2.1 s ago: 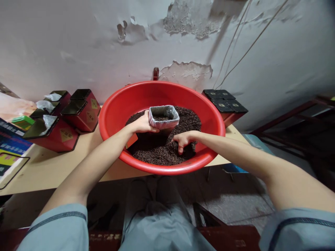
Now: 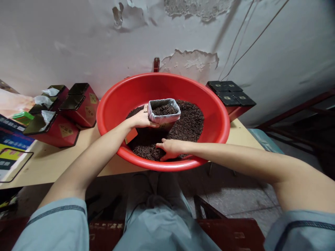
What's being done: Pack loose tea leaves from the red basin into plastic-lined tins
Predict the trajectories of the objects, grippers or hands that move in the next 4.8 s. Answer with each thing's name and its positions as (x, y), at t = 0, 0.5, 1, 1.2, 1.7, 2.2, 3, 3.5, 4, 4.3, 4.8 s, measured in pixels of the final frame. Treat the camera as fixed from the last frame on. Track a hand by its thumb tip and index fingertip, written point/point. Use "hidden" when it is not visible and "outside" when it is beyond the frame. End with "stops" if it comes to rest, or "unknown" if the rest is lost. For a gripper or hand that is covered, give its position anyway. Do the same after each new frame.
left hand: (158, 128)/(158, 108) (157, 127)/(159, 113) (159, 127)/(158, 106) (159, 127)/(158, 105) (159, 127)/(161, 109) (160, 127)/(161, 107) (150, 93)/(152, 95) (137, 122)/(144, 119) (139, 124)/(143, 121) stops
right hand: (160, 162)/(155, 146) (166, 146)/(157, 138) (161, 108)/(155, 102) (158, 112)/(150, 105) (160, 123)/(151, 112) (165, 113)/(158, 102) (179, 140)/(175, 134) (164, 159)/(160, 152) (164, 111)/(162, 112) (159, 104)/(156, 104) (187, 107)/(185, 108)

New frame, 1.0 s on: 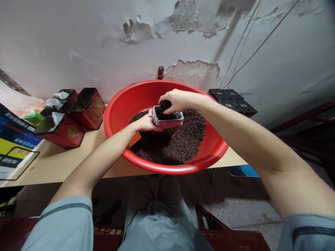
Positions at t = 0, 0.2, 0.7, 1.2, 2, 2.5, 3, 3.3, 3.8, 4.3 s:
translucent plastic liner bag: (168, 117) (167, 120) (161, 116) (165, 117) stops
left hand: (162, 131)/(161, 111) (162, 131)/(162, 110) (162, 131)/(165, 114) (164, 131)/(165, 112) (155, 99)/(156, 100) (141, 125)/(147, 123) (143, 127)/(147, 125) stops
right hand: (165, 112)/(159, 107) (162, 117)/(154, 109) (164, 127)/(155, 116) (169, 118)/(163, 107) (181, 145)/(178, 139) (166, 163)/(162, 156) (168, 116)/(166, 117) (163, 109)/(160, 109) (190, 113)/(188, 114) (176, 162)/(172, 159)

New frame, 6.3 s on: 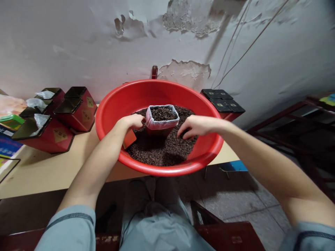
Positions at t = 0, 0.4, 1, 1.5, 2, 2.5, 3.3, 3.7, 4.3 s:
translucent plastic liner bag: (162, 117) (162, 117) (162, 117) (160, 117) (174, 113) (179, 110) (187, 110) (179, 113) (185, 109)
left hand: (139, 128)/(143, 125) (138, 127)/(143, 126) (142, 124)/(146, 123) (149, 105)/(151, 116) (149, 108)/(150, 102) (152, 113)/(148, 107) (152, 105)/(147, 109) (151, 105)/(149, 105) (147, 96)/(150, 96)
right hand: (184, 138)/(177, 139) (166, 107)/(160, 104) (156, 132)/(152, 108) (160, 116)/(154, 104) (168, 109)/(175, 109) (177, 113)/(181, 108) (175, 107)/(177, 114) (171, 105)/(172, 106) (177, 97)/(181, 99)

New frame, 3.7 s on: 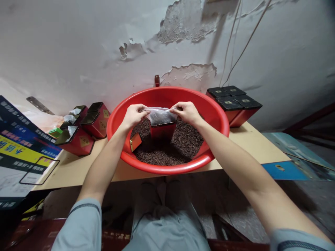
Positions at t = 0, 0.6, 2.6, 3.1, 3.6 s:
translucent plastic liner bag: (161, 116) (162, 112) (162, 107) stops
left hand: (149, 111)/(149, 111) (146, 104)/(148, 104) (136, 94)/(140, 92) (137, 95)/(140, 95) (149, 103)/(150, 99)
right hand: (168, 109)/(171, 110) (169, 102)/(177, 103) unknown

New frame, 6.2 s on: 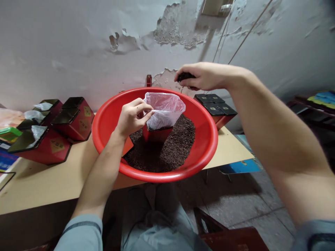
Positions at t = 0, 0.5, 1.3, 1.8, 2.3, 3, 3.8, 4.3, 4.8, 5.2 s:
red rectangular tea tin: (158, 132) (158, 132) (158, 132) (161, 134) (162, 138) (166, 138) (171, 139) stops
translucent plastic liner bag: (164, 110) (163, 114) (155, 116) (161, 121) (159, 122) (166, 120) (170, 125) (175, 127) (175, 133) (171, 134)
left hand: (156, 112)/(153, 112) (156, 112)/(153, 112) (154, 110)/(158, 106) (161, 137)/(157, 109) (163, 143)/(161, 117) (173, 129)/(168, 117) unknown
right hand: (177, 86)/(175, 84) (157, 102)/(157, 102) (146, 117)/(146, 112) (160, 94)/(153, 106) (152, 113)/(151, 118) (168, 92)/(165, 110) (169, 100)/(167, 108) (166, 116)/(174, 117) (173, 131)/(179, 133) (177, 133)/(172, 134)

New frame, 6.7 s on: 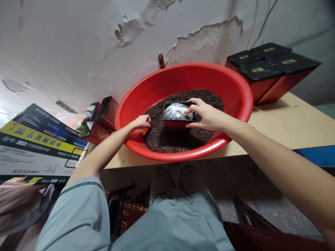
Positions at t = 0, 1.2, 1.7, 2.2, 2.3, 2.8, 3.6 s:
red rectangular tea tin: (177, 121) (177, 119) (179, 121) (177, 123) (177, 123) (174, 123) (176, 105)
black tin lid with gold underside: (142, 131) (175, 105) (180, 108) (175, 111) (173, 113) (172, 111) (185, 99)
left hand: (149, 127)/(150, 123) (168, 119)/(173, 100) (172, 121)/(180, 103) (175, 126)/(180, 105) (175, 125)/(180, 104) (174, 115)/(175, 99) (167, 123)/(167, 95)
right hand: (185, 127)/(184, 115) (188, 124)/(187, 116) (185, 123)/(187, 96) (175, 113)/(179, 100) (175, 115)/(180, 100) (175, 127)/(174, 100) (191, 71)/(180, 54)

